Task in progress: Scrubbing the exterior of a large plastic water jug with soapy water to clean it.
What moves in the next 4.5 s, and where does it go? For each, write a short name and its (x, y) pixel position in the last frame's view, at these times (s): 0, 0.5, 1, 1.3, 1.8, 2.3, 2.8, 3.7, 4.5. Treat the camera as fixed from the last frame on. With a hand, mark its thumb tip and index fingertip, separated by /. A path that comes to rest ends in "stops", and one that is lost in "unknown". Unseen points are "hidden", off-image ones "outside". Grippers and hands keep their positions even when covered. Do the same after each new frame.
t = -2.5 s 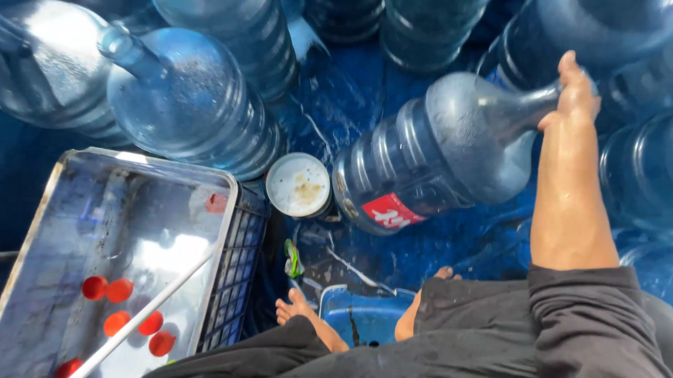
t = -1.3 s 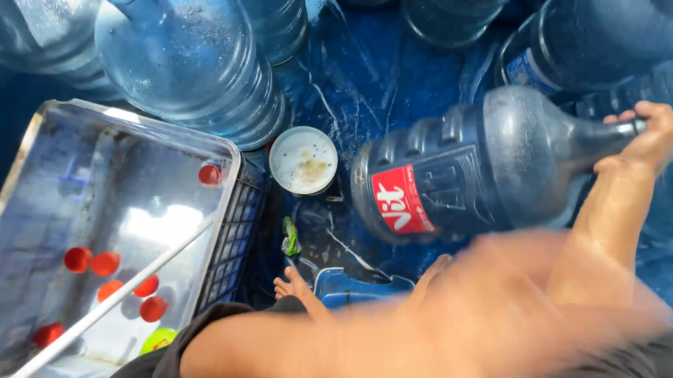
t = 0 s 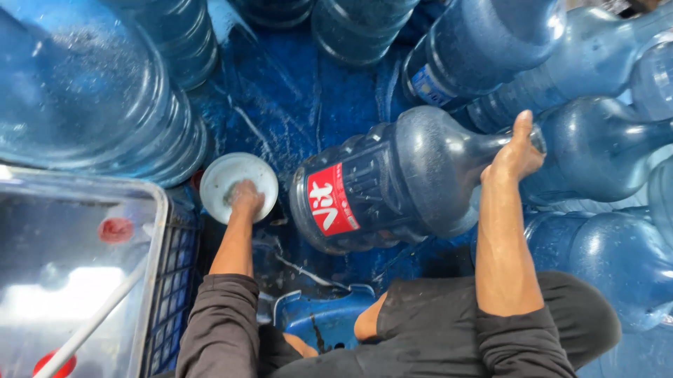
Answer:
large blue water jug with red Vit label: (405, 181) (410, 190) (416, 188) (415, 186) (406, 178) (404, 174) (418, 183) (408, 180) (424, 153)
yellow-green scrub sponge: (238, 193) (221, 179) (388, 178) (362, 170) (369, 176) (377, 183) (374, 174) (369, 160) (373, 124)
left hand: (261, 192)/(252, 186) (198, 165)/(203, 164) (393, 187)/(382, 156) (364, 177)/(347, 156) (347, 181)/(332, 164) (374, 189)/(354, 161) (336, 179)/(324, 166) (375, 163)/(362, 137) (384, 143)/(368, 117)
right hand: (521, 109)/(527, 127) (514, 151)/(517, 149) (516, 152)/(532, 144) (515, 150)/(532, 142) (508, 134)/(522, 134) (502, 133)/(516, 133) (516, 159)/(526, 147) (493, 136)/(512, 129) (487, 124)/(512, 119)

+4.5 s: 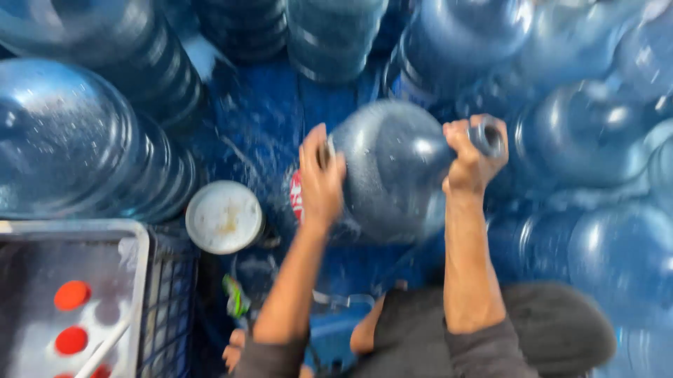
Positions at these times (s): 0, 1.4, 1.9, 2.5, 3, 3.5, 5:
large blue water jug with red Vit label: (384, 173) (358, 167) (367, 176) (358, 176) (349, 181) (353, 178) (353, 188)
yellow-green scrub sponge: (327, 152) hidden (308, 140) (335, 211) (290, 133) hidden (301, 141)
left hand: (339, 169)/(323, 146) (360, 197)/(354, 160) (330, 149)/(299, 120) (350, 201)/(311, 170) (305, 145)/(300, 126) (318, 171)/(307, 135) (316, 159)/(299, 120)
right hand: (441, 138)/(464, 131) (383, 132)/(406, 122) (420, 136)/(439, 126) (393, 144)/(412, 132) (344, 179)/(359, 162) (346, 174)/(365, 158) (410, 153)/(425, 140)

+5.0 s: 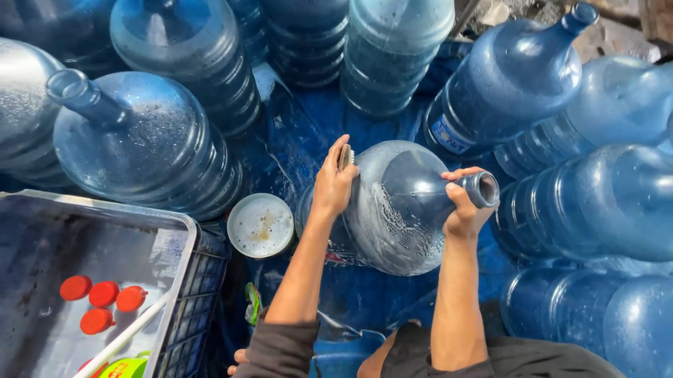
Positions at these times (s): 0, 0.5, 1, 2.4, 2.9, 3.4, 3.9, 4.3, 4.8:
large blue water jug with red Vit label: (387, 207) (386, 190) (379, 202) (397, 208) (394, 203) (386, 199) (368, 198) (382, 198) (379, 190)
yellow-green scrub sponge: (345, 158) (347, 203) (338, 247) (361, 184) (381, 226) (367, 144) (293, 195) (259, 218) (256, 211)
left hand: (356, 176)/(346, 138) (362, 208)/(332, 177) (339, 235)/(308, 211) (373, 186)/(352, 155) (392, 220)/(372, 182) (382, 162)/(363, 127) (396, 190)/(385, 147) (268, 217)/(240, 215) (256, 200)/(264, 197)
right hand: (447, 181)/(463, 170) (446, 156)/(458, 149) (400, 187)/(417, 170) (466, 164)/(475, 153) (464, 170)/(471, 156) (444, 169)/(454, 156) (423, 161)/(435, 154) (440, 163)/(454, 156) (421, 151)/(433, 147)

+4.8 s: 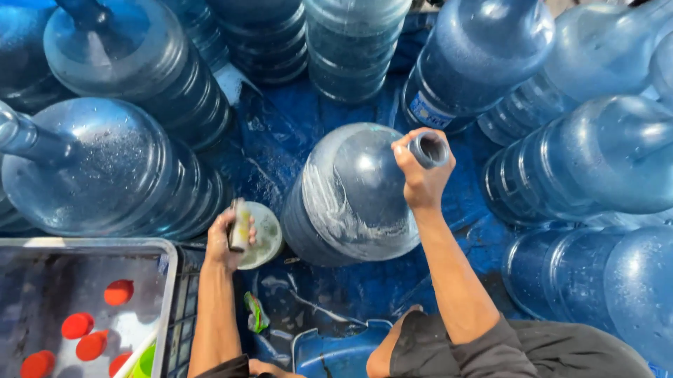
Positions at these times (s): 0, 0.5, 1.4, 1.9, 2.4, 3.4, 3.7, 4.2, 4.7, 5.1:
large blue water jug with red Vit label: (357, 194) (361, 205) (357, 189) (340, 229) (367, 209) (375, 201) (373, 197) (369, 191) (347, 186) (348, 177)
yellow-green scrub sponge: (241, 227) (333, 142) (347, 224) (334, 154) (314, 176) (310, 177) (333, 217) (318, 155) hidden hidden
left hand: (239, 215)/(247, 211) (359, 159)/(349, 138) (355, 225)/(340, 199) (348, 162)/(332, 133) (329, 186)/(314, 158) (329, 192)/(299, 163) (349, 219)/(314, 192) (342, 170)/(309, 137) (351, 182)/(332, 151) (371, 212)/(356, 184)
right hand: (395, 148)/(408, 142) (390, 158)/(404, 150) (401, 153)/(415, 147) (351, 206)/(369, 195) (409, 167)/(422, 160) (422, 175)/(441, 161) (428, 156)/(443, 150) (423, 153)/(439, 147) (381, 151)/(405, 144) (366, 157)/(391, 143)

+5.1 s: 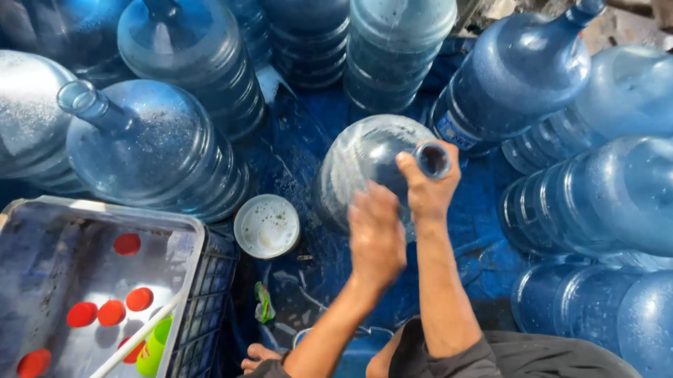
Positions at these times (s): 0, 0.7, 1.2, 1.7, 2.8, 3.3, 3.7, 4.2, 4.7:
large blue water jug with red Vit label: (376, 176) (394, 194) (387, 194) (386, 200) (395, 180) (408, 215) (420, 240) (433, 252) (438, 243)
yellow-green scrub sponge: hidden (342, 191) (404, 194) (413, 222) (270, 220) (266, 232) (272, 225) (264, 223) (346, 190)
left hand: (393, 213)/(383, 184) (356, 196)/(332, 168) (418, 208)/(417, 168) (417, 229)/(408, 193) (284, 228)/(276, 219) (282, 219)/(279, 228) (279, 224)/(274, 223) (286, 220)/(263, 214) (366, 194)/(357, 186)
right hand: (396, 159)/(422, 149) (435, 172)/(451, 167) (440, 184)/(452, 173) (462, 191)/(474, 176) (481, 141)/(475, 124) (525, 224)/(530, 206) (546, 264)/(552, 256) (561, 283)/(559, 277) (557, 284)/(556, 278)

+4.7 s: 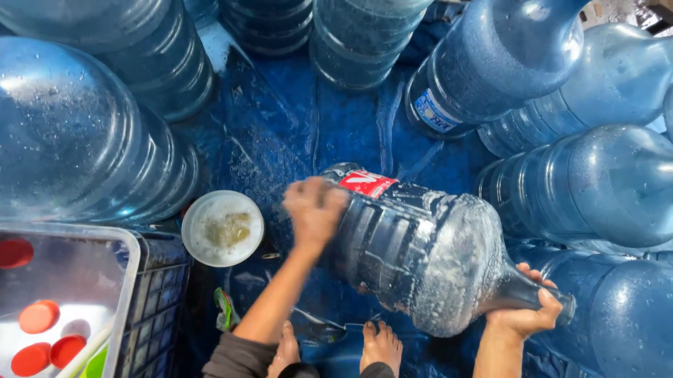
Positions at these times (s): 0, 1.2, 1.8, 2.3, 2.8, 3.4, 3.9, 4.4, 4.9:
large blue water jug with red Vit label: (421, 250) (419, 237) (423, 232) (419, 238) (424, 231) (422, 222) (411, 240) (409, 250) (401, 235)
yellow-green scrub sponge: (321, 196) (381, 231) (358, 221) (349, 265) (343, 245) (352, 215) (362, 187) (372, 219) (366, 242)
left hand: (344, 203)/(333, 189) (389, 241)/(372, 203) (366, 223)/(335, 192) (359, 280)/(348, 233) (353, 271)/(350, 244) (332, 244)/(321, 221) (361, 198)/(364, 168) (376, 233)/(372, 191) (388, 282)/(383, 244)
right hand: (547, 298)/(544, 290) (540, 269)/(538, 269) (540, 260)/(535, 256) (549, 274)/(551, 267) (555, 260)/(554, 262) (553, 243)/(542, 240) (525, 258)/(536, 237) (529, 253)/(533, 237) (522, 236)/(528, 225)

